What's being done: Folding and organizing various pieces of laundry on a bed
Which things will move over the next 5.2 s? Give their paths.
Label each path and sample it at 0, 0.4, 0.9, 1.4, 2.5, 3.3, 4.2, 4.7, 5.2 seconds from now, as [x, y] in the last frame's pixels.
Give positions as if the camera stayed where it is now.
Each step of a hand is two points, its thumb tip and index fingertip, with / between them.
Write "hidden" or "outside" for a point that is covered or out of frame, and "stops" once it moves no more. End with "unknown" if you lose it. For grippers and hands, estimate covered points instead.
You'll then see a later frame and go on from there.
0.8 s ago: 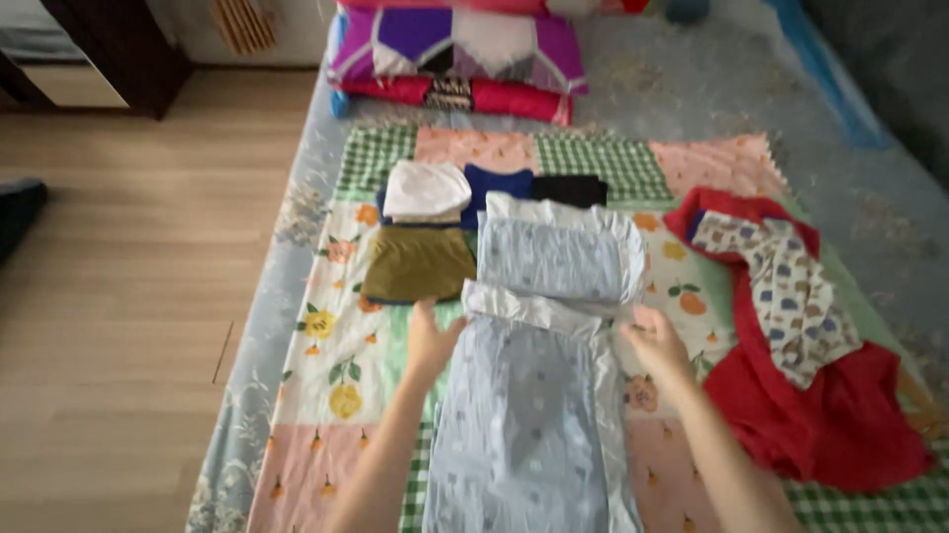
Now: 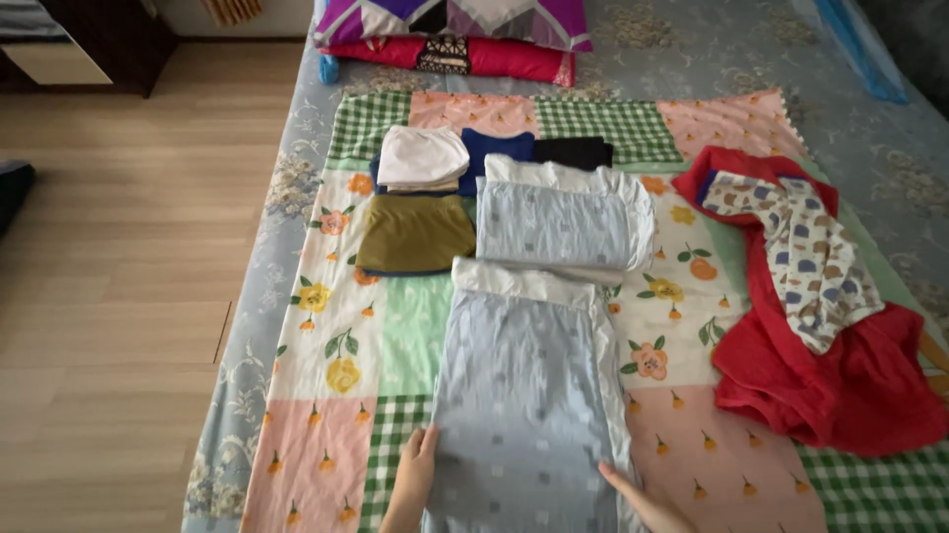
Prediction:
light blue pillowcase with white ruffle: [526, 407] [524, 415] [526, 421] [526, 423] [524, 417] [535, 377] [534, 372] [530, 389] [527, 395]
left hand: [436, 429]/[439, 446] [438, 478]/[427, 509] [535, 444]/[531, 395] [503, 399]/[495, 358] [480, 363]/[454, 374] [435, 395]/[462, 375] [457, 379]/[449, 413] [498, 402]/[512, 368] [517, 389]/[513, 356]
right hand: [609, 450]/[628, 451] [617, 466]/[623, 461] [534, 444]/[537, 411] [557, 400]/[570, 374] [578, 360]/[594, 370] [623, 392]/[607, 375] [606, 378]/[616, 408] [609, 392]/[618, 431] [527, 384]/[525, 354]

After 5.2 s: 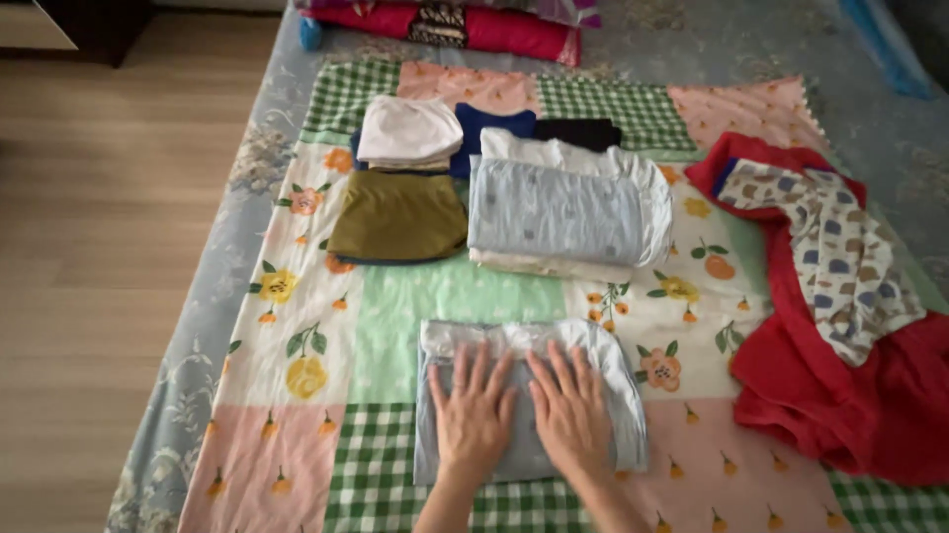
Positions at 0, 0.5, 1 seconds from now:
left hand: [514, 393]/[511, 355] [492, 374]/[474, 340] [495, 370]/[471, 331]
right hand: [526, 387]/[525, 353] [563, 359]/[575, 327] [590, 387]/[596, 360]

